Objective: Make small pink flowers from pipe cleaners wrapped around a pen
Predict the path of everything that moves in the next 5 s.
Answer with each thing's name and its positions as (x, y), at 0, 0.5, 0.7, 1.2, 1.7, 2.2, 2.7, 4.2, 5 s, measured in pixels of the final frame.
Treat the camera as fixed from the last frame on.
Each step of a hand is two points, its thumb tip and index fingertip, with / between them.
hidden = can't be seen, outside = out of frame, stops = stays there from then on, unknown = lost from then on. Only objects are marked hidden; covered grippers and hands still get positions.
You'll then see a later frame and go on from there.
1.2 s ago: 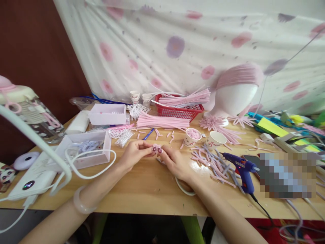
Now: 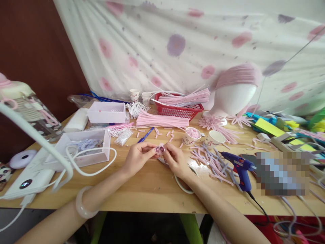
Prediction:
white-handled scissors: (178, 178) (178, 178) (178, 178) (178, 178) (178, 178) (178, 178) (178, 178) (178, 171) (193, 178)
left hand: (160, 149)/(159, 148) (160, 150)/(158, 151) (160, 152)/(159, 155) (157, 149)/(157, 152) (160, 151)/(160, 155) (157, 147)/(160, 157) (160, 151)/(160, 159) (155, 155)/(159, 158) (154, 154)/(159, 154)
right hand: (162, 148)/(165, 157) (161, 147)/(164, 157) (160, 148)/(164, 158) (162, 149)/(163, 158) (161, 146)/(161, 158) (160, 147)/(160, 159) (160, 152)/(158, 160) (189, 182)/(187, 181) (187, 198)/(194, 183)

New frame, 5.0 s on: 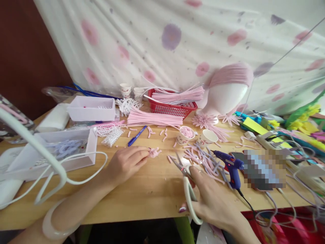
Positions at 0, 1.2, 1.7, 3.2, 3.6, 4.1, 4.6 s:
white-handled scissors: (187, 180) (167, 176) (175, 165) (172, 181) stops
left hand: (146, 156)/(151, 156) (151, 165)/(155, 166) (149, 158)/(153, 161) (158, 156)/(157, 160) (158, 154)/(156, 160) (154, 152)/(150, 160) (154, 150)/(152, 161)
right hand: (181, 201)/(188, 184) (167, 181)/(176, 185) (176, 169)/(184, 176) (156, 153)/(158, 165) (156, 153)/(157, 165) (157, 154)/(160, 164) (158, 152)/(159, 164)

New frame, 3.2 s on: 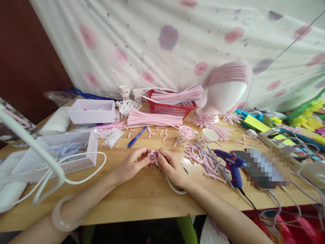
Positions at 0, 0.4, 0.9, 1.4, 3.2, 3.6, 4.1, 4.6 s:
small pink pipe-cleaner flower: (153, 156) (154, 157) (154, 153) (155, 155) (156, 159) (155, 159) (155, 159) (157, 163)
left hand: (157, 157)/(156, 160) (157, 155)/(155, 160) (154, 152)/(150, 160) (154, 151)/(151, 161) (159, 158)/(153, 168) (154, 154)/(155, 165) stops
right hand: (156, 154)/(158, 165) (155, 154)/(157, 165) (156, 154)/(159, 164) (158, 153)/(159, 164) (160, 152)/(154, 169) (156, 156)/(154, 171) (156, 156)/(155, 169) (158, 154)/(158, 168)

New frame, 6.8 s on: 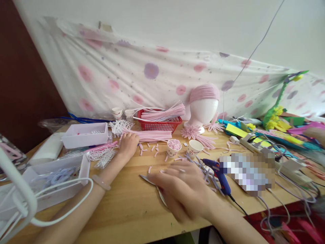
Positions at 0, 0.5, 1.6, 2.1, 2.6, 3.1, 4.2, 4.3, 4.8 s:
blue pen: (129, 155) (129, 155) (129, 155) (129, 151) (132, 157) (140, 175) (137, 160) (137, 158) (141, 169)
single pink pipe cleaner: hidden hidden (138, 145) (138, 174) (138, 175) (137, 178) (137, 162) (137, 160) (143, 168)
left hand: (136, 139)/(138, 141) (136, 142)/(136, 143) (127, 140)/(129, 142) (125, 154)/(126, 153) (128, 157)/(132, 156) (140, 179)/(140, 174) (138, 165)/(133, 161) (139, 161)/(133, 159) (146, 169)/(141, 169)
right hand: (156, 180)/(142, 177) (151, 167)/(149, 166) (152, 158)/(148, 149) (144, 171)/(144, 167) (147, 169)/(150, 173) (146, 169)/(149, 173) (148, 168)/(143, 170) (146, 171)/(143, 174) (153, 163)/(149, 166)

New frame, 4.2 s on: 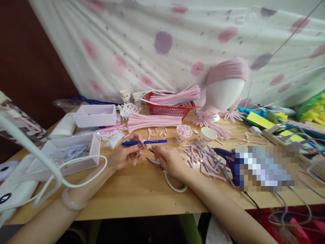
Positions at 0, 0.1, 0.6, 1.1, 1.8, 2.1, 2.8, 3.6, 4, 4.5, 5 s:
blue pen: (144, 142) (144, 141) (148, 152) (149, 148) (145, 146) (145, 146) (143, 143) (143, 146) (145, 148) (145, 141) (150, 149)
single pink pipe cleaner: (144, 145) (144, 143) (150, 151) (150, 146) (149, 147) (149, 146) (147, 143) (149, 146) (149, 150) (150, 142) (152, 149)
left hand: (145, 147)/(140, 143) (146, 144)/(140, 142) (153, 152)/(148, 152) (148, 149)/(144, 147) (150, 149)/(144, 147) (147, 149)/(141, 145) (148, 145)/(142, 146) (151, 149)/(143, 149) (149, 149)/(142, 150) (146, 144)/(141, 144) (155, 154)/(148, 152)
right hand: (155, 152)/(150, 153) (153, 154)/(150, 156) (161, 147)/(156, 150) (157, 144)/(154, 151) (161, 145)/(159, 151) (157, 146)/(157, 151) (155, 152)/(156, 159) (153, 153)/(152, 160) (160, 146)/(167, 155) (156, 144)/(157, 152) (156, 143)/(160, 158)

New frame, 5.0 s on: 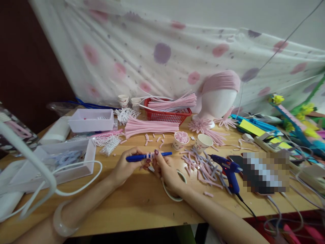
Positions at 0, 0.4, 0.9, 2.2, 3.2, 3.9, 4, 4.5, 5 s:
left hand: (153, 161)/(146, 159) (154, 160)/(152, 153) (150, 161)/(149, 150) (148, 162)/(151, 156) (149, 164)/(152, 156) (154, 165)/(154, 160) (154, 164)/(155, 158) (154, 164)/(153, 158) (156, 164)/(154, 151)
right hand: (155, 150)/(159, 166) (158, 146)/(161, 162) (160, 144)/(159, 163) (158, 148)/(157, 166) (158, 148)/(157, 166) (153, 154)/(155, 175) (154, 153)/(156, 175) (152, 154)/(151, 167) (154, 152)/(157, 167)

